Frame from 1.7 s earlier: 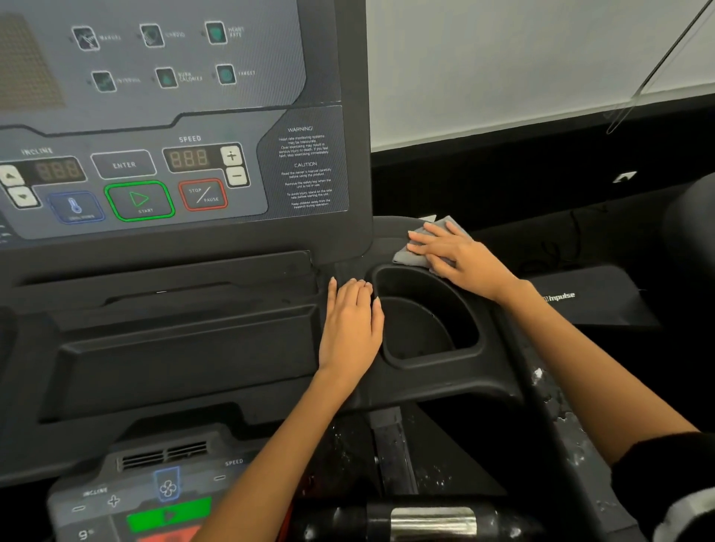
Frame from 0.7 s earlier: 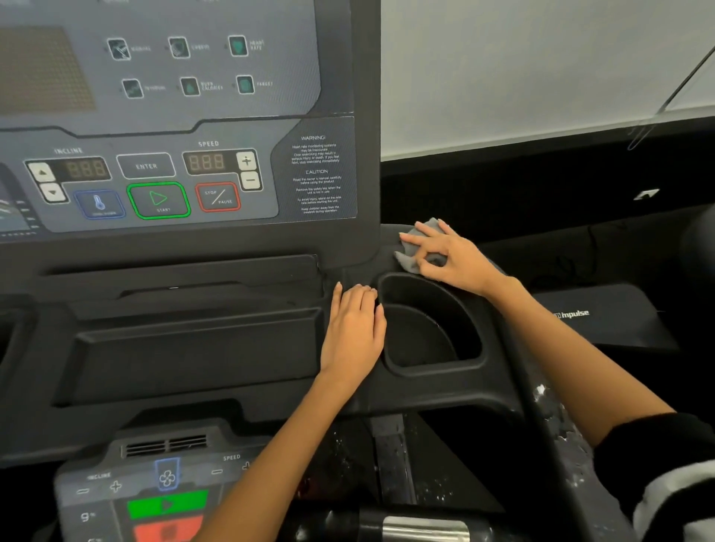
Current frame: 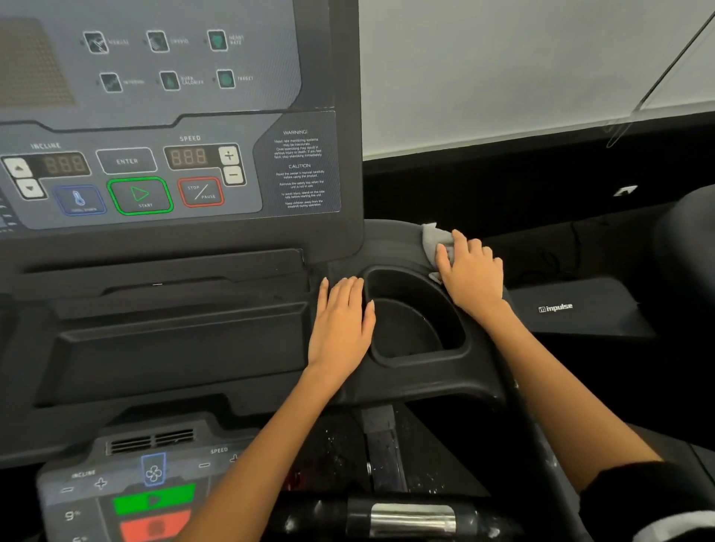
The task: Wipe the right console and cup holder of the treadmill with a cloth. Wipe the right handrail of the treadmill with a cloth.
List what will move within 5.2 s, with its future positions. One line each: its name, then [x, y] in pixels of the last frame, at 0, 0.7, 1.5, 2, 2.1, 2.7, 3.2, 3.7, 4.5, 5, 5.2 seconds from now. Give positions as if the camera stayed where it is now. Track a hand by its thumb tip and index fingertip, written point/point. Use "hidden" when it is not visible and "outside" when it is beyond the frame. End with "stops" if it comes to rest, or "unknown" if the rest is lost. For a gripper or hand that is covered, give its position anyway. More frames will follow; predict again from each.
gray cleaning cloth: [438, 246] [422, 236] [457, 352] [398, 356] [385, 373] [363, 348] [387, 370] [384, 382] [370, 522] [344, 517] [347, 513]
left hand: [370, 303]/[358, 281] [368, 312]/[356, 292] [353, 330]/[359, 296] [373, 349]/[372, 312] [387, 373]/[372, 314] [356, 366]/[360, 334] [394, 399]/[392, 356] [383, 391]/[390, 362] outside/[366, 520] outside/[316, 499] [262, 504]/[291, 459]
right hand: [444, 250]/[462, 237] [429, 234]/[437, 224] [440, 364]/[452, 333] [369, 359]/[364, 326] [381, 357]/[376, 321] [422, 346]/[416, 330] [429, 350]/[414, 336] [388, 393]/[390, 353] outside/[372, 504] [316, 532]/[328, 474] [319, 502]/[329, 489]

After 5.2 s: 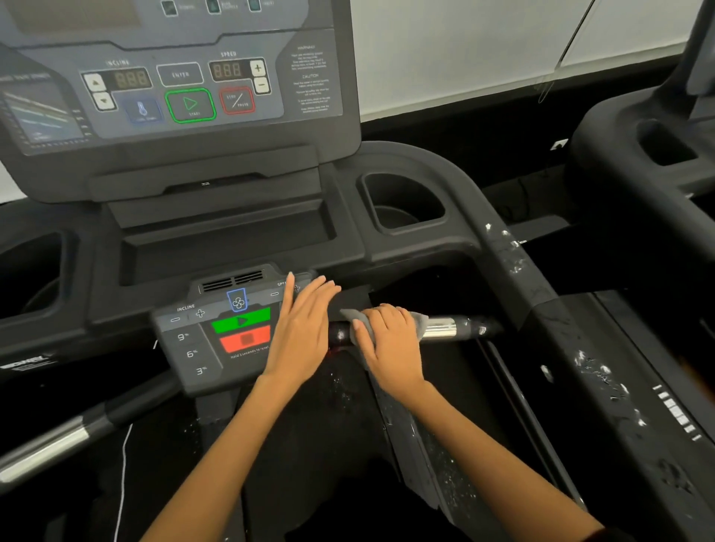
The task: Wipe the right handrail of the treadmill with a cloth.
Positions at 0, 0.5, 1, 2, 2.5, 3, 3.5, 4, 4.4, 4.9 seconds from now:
gray cleaning cloth: [380, 327] [372, 326] [397, 325] [401, 322] [398, 323] [437, 318] [438, 323] [414, 322] [440, 319] [423, 326]
left hand: [323, 310]/[336, 288] [329, 304]/[327, 282] [327, 305]/[324, 292] [366, 311]/[361, 293] [366, 313]/[349, 333] [368, 314]/[358, 332] [368, 316]/[359, 330] [367, 313]/[360, 335] [420, 307]/[425, 280] [433, 334]/[419, 309]
right hand: [359, 318]/[363, 320] [331, 342]/[330, 317] [391, 327]/[387, 314] [395, 319]/[397, 319] [386, 325]/[383, 316] [421, 307]/[419, 315] [434, 331]/[427, 312] [405, 331]/[399, 313] [408, 310]/[399, 315] [468, 312]/[459, 303]

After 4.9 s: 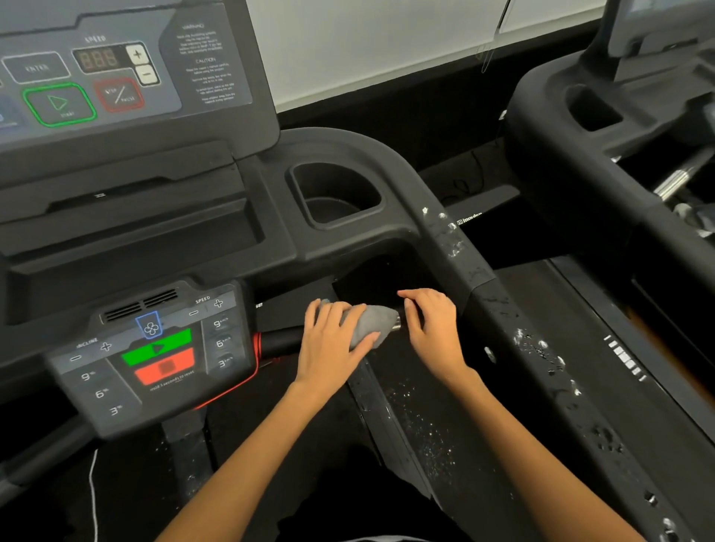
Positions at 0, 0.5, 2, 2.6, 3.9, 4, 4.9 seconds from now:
gray cleaning cloth: [364, 323] [402, 313] [426, 310] [408, 316] [404, 308] [418, 307] [360, 311]
left hand: [374, 331]/[360, 305] [415, 332]/[408, 299] [436, 326]/[423, 299] [398, 339]/[424, 316] [415, 304]/[396, 310] [431, 305]/[411, 309] [352, 299]/[343, 323]
right hand: [409, 302]/[400, 294] [432, 305]/[422, 289] [471, 302]/[473, 279] stops

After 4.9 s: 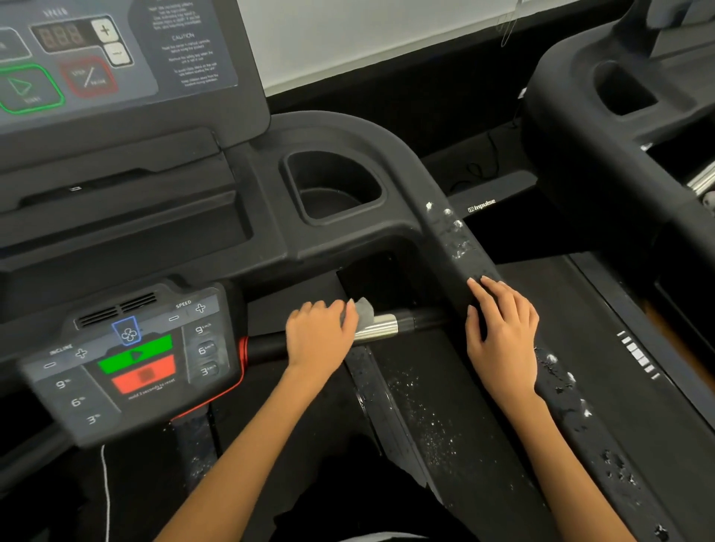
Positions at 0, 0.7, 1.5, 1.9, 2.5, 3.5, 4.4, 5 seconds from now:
gray cleaning cloth: [355, 314] [357, 314] [336, 338] [400, 290] [467, 248] [410, 185] [413, 183] [430, 221]
left hand: [346, 302]/[337, 326] [357, 330]/[348, 286] [302, 314]/[301, 287] [356, 282]/[357, 254] [395, 209]/[398, 186] [377, 196]/[376, 169] [371, 197]/[372, 172] [375, 215]/[370, 196]
right hand: [477, 308]/[478, 282] [358, 319]/[359, 286] [328, 352]/[319, 326] [406, 290]/[405, 300] [448, 262]/[475, 245] [395, 197]/[403, 174] [400, 190]/[407, 176] [419, 234]/[429, 208]

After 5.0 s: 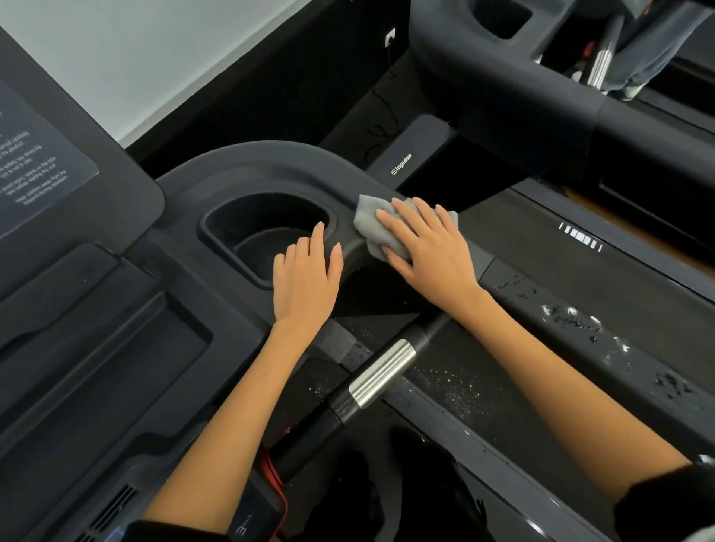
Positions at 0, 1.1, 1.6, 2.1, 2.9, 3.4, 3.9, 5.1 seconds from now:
gray cleaning cloth: [393, 226] [367, 223] [411, 225] [465, 281] [450, 249] [502, 301] [487, 258] [538, 290]
left hand: [335, 246]/[317, 225] [333, 234]/[316, 198] [379, 234]/[377, 201] [403, 230]/[409, 203] [417, 228]/[429, 202] [457, 242]/[458, 220] [455, 244]/[461, 222] [484, 268]/[489, 243]
right hand: [388, 244]/[385, 212] [367, 249]/[333, 227] [403, 255]/[394, 215] [466, 313]/[448, 271] [445, 263]/[454, 228] [502, 327]/[499, 280] [499, 250]/[509, 261] [555, 286]/[554, 300]

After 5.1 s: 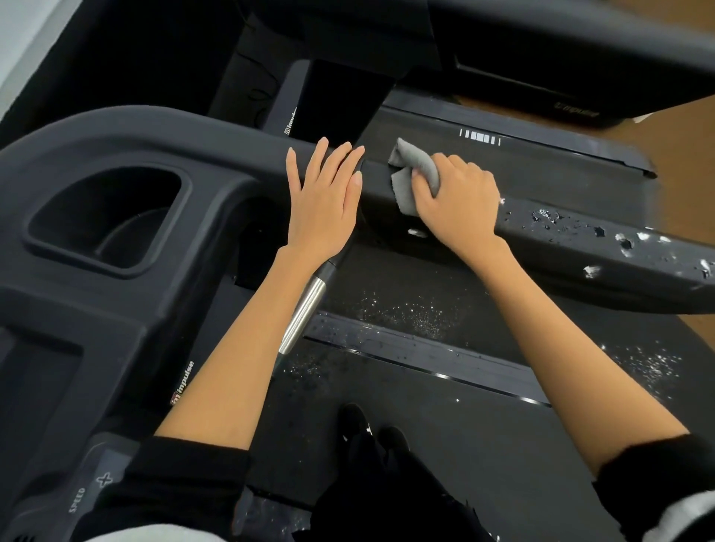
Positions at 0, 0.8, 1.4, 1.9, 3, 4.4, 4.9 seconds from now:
gray cleaning cloth: [413, 177] [423, 221] [420, 217] [445, 226] [406, 200] [407, 164] [434, 226]
left hand: [354, 173]/[355, 148] [353, 173]/[355, 147] [362, 184]/[362, 154] [363, 184]/[362, 156] [361, 188]/[360, 157] [361, 162]/[362, 152] [353, 160]/[359, 153]
right hand: [424, 165]/[432, 181] [444, 236]/[401, 218] [425, 230]/[385, 212] [453, 236]/[414, 222] [404, 208]/[382, 174] [412, 166]/[425, 176] [440, 245]/[420, 209]

